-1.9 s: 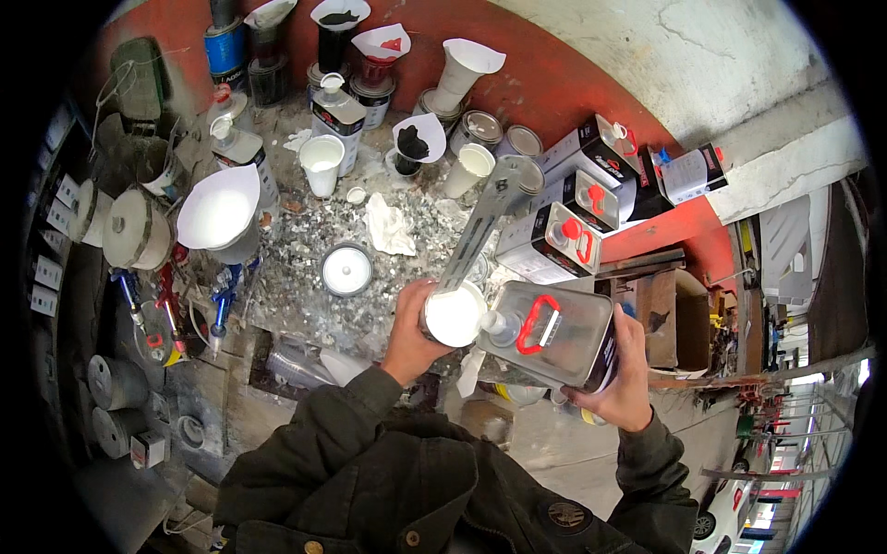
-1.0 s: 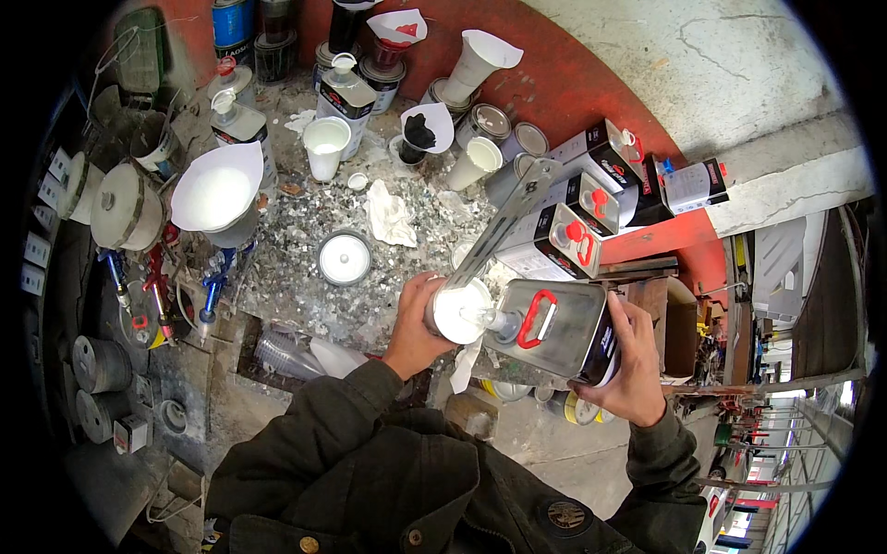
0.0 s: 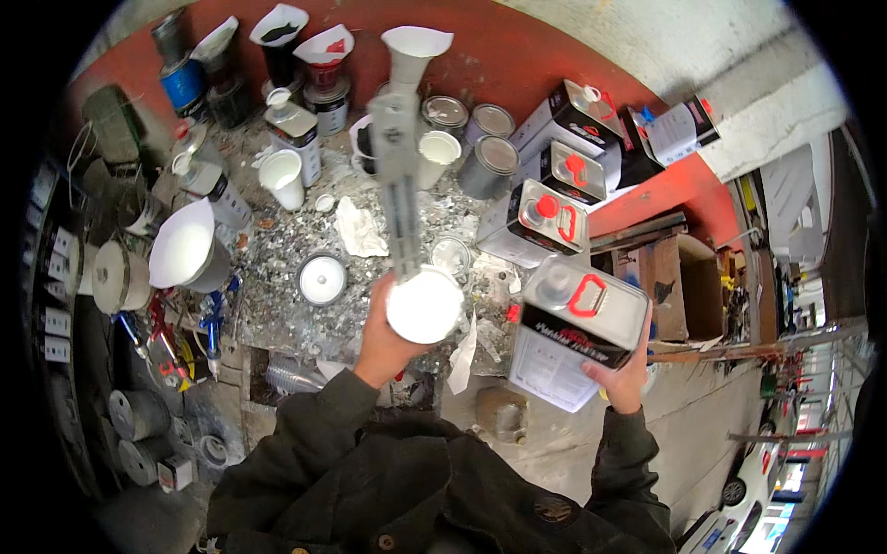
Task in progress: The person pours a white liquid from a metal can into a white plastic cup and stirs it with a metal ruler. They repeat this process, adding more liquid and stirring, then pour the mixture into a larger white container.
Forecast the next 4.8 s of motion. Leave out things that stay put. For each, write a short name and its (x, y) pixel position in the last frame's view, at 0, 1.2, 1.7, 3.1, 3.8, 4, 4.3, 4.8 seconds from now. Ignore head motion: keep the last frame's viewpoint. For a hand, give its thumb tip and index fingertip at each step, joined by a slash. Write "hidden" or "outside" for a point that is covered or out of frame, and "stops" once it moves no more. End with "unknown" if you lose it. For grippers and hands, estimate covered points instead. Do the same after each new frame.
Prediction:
metal can with red handle: (575, 332) (549, 383) stops
white plastic cup: (423, 306) (403, 310) (409, 319) (402, 289) (397, 276) (397, 274) (398, 271) (410, 277)
metal ruler: (398, 187) (379, 182) (421, 205) (518, 203) (522, 199) (526, 171) (491, 227) (542, 184)
left hand: (440, 338)/(403, 274) (421, 349)/(391, 279) (424, 360)/(403, 284) (420, 331)/(390, 260) (418, 316)/(384, 248) (420, 317)/(385, 247) (419, 314)/(384, 244) (426, 318)/(392, 246)
right hand: (584, 368)/(646, 301) (506, 275)/(508, 238) (401, 269)/(410, 251) (455, 261)/(461, 231) (452, 250)/(454, 215) (471, 221)/(477, 200) (448, 262)/(442, 231) (496, 211)/(502, 185)

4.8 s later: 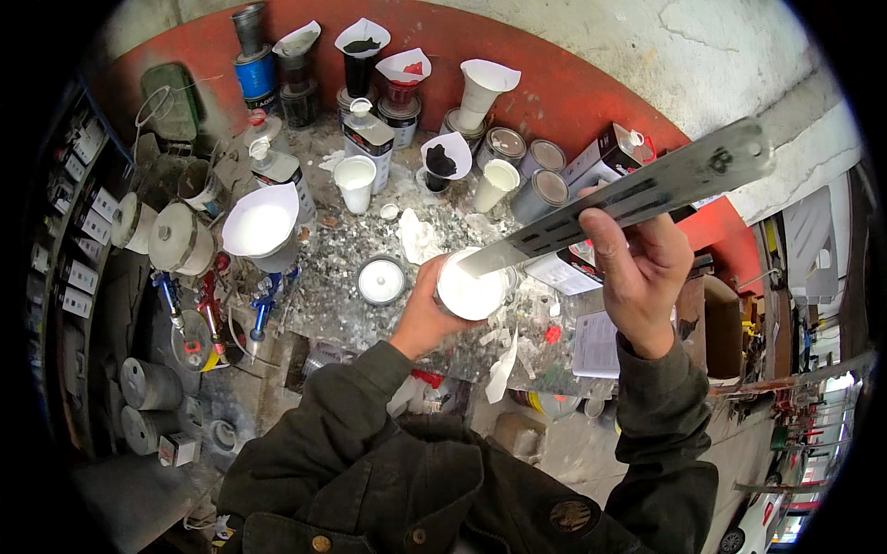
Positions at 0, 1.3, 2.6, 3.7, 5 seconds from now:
white plastic cup: (471, 285) (469, 278) (464, 281) (461, 275) (410, 286)
metal ruler: (610, 208) (561, 252) (593, 196) (559, 229) (522, 164)
left hand: (482, 323)/(458, 256) (481, 317)/(456, 251) (477, 317)/(449, 251) (478, 314)/(447, 251) (430, 322)/(393, 260)
right hand: (577, 224)/(581, 206) (519, 273)/(521, 236) (564, 210)/(569, 177) (522, 249)/(524, 207) (467, 194)/(478, 123)

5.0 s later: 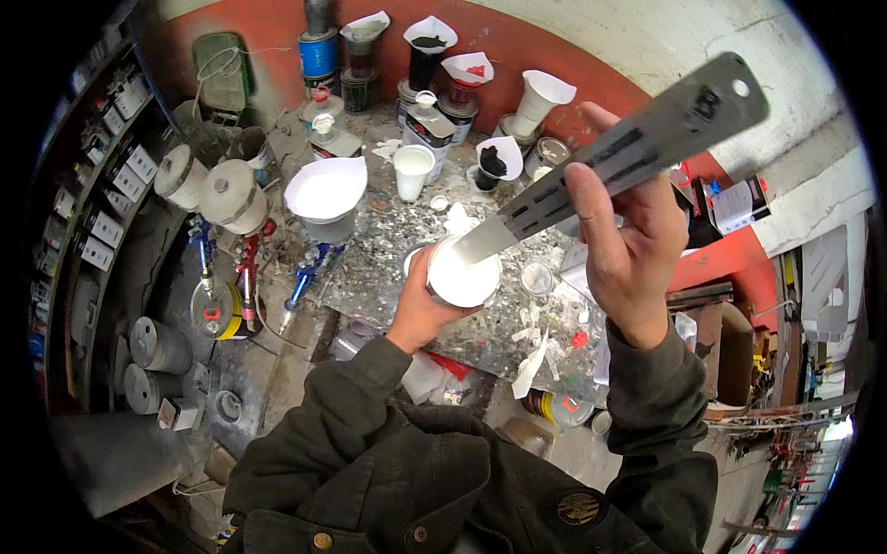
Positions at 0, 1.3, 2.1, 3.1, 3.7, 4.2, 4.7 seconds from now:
white plastic cup: (463, 271) (298, 108) (280, 115) (293, 139) (298, 147) (300, 150) (301, 139)
metal ruler: (610, 163) outside (455, 66) (454, 108) (453, 109) (450, 92) (384, 30)
left hand: (479, 308)/(450, 245) (307, 151)/(313, 96) (290, 154)/(298, 105) (292, 175)/(299, 113) (289, 179)/(300, 118) (290, 179)/(301, 118) (296, 178)/(308, 110)
right hand: (564, 181)/(578, 125) outside (503, 21)/(512, 11) (468, 94)/(472, 86) (471, 93)/(482, 70) (529, 54)/(533, 29) (351, 49)/(363, 21)

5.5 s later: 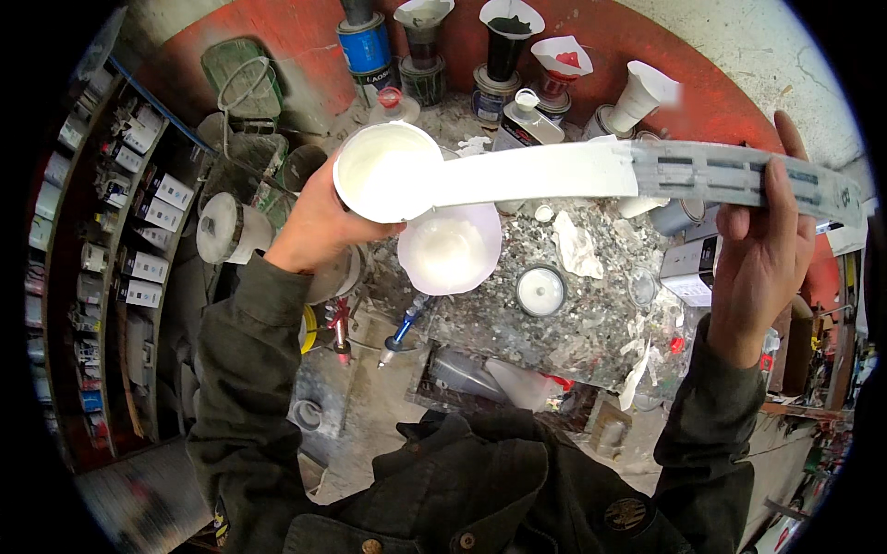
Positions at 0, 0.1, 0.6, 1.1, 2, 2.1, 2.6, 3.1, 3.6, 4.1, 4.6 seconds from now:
metal can with red handle: (765, 353) (765, 353) (765, 353) (765, 353) (765, 353) (765, 353) (752, 376) (787, 399) hidden (797, 416) (787, 407)
white plastic cup: (387, 173) (384, 171) (385, 169) (397, 168) (566, 294) (605, 330) (631, 345) (607, 328) (621, 331) stops
metal ruler: (658, 170) (659, 187) (656, 208) (686, 196) (673, 139) (726, 186) (691, 250) (658, 234) (674, 253) (683, 253) (685, 253)
left hand: (401, 229)/(393, 141) (398, 228)/(386, 139) (396, 231)/(382, 140) (399, 227)/(384, 137) (594, 368)/(576, 234) (611, 390)/(602, 284) (632, 380)/(623, 313) (615, 356)/(590, 300) (621, 357)/(612, 307) (628, 356)/(616, 308) (629, 356)/(617, 308)
right hand: (777, 161)/(767, 112) (769, 173)/(766, 125) (715, 198)/(735, 144) (799, 212)/(806, 167) (692, 317)/(716, 285) (698, 362)/(713, 349) (724, 368)/(747, 379) (734, 387)/(776, 363) (719, 409)/(762, 339) (723, 402)/(753, 326) (726, 402)/(755, 324)

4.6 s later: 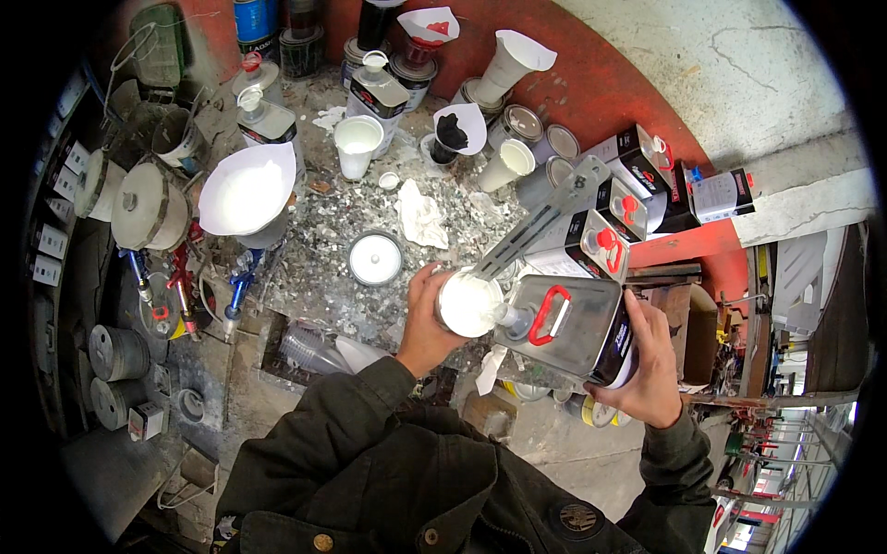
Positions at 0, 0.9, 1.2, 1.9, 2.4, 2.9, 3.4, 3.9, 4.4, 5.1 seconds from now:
metal can with red handle: (568, 330) (617, 343) (653, 341) (605, 334) stops
white plastic cup: (468, 303) (476, 310) (459, 314) (457, 315) (476, 326) (479, 306) (480, 301) (474, 281) (365, 145) (201, 106)
metal ruler: (541, 219) (542, 232) (522, 227) (521, 228) (601, 265) (595, 322) (603, 289) (636, 253) outside outside
left hand: (476, 332)/(455, 275) (477, 342)/(460, 278) (472, 346)/(453, 278) (470, 346)/(452, 280) (476, 362)/(476, 293) (482, 348)/(472, 277) (480, 342)/(473, 271) (475, 325)/(465, 251) (368, 233)/(380, 115) (199, 164)/(218, 80)
right hand: (597, 384)/(626, 292) (596, 400)/(649, 325) (615, 367)/(663, 350) (628, 374)/(669, 383) (568, 303)/(575, 291) (556, 341)/(563, 331) (566, 312)/(568, 296) (587, 278)/(592, 242) outside outside

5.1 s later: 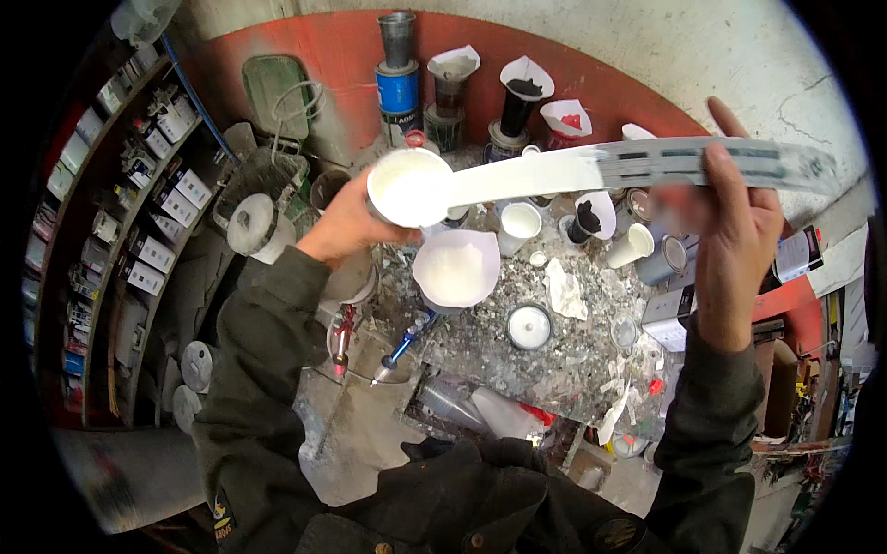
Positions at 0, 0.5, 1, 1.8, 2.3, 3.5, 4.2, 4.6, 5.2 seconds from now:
white plastic cup: (410, 188) (398, 191) (407, 205) (415, 222) (417, 224) (420, 210) (429, 210) (431, 212) (433, 223)
metal ruler: (644, 163) (597, 244) (629, 255) (633, 264) (632, 266) (625, 273) (614, 275) stops
left hand: (415, 241)/(421, 165) (405, 240)/(404, 170) (401, 246)/(403, 175) (401, 249)/(414, 187) (404, 247)/(419, 189) (407, 250)/(415, 178) (413, 248)/(419, 177) (414, 248)/(421, 177) (415, 254)/(427, 191)
right hand: (714, 144)/(703, 107) (570, 245)/(572, 220) (635, 252)/(646, 207) (640, 263)/(653, 219) (637, 264)/(654, 212) (626, 271)/(647, 217) stops

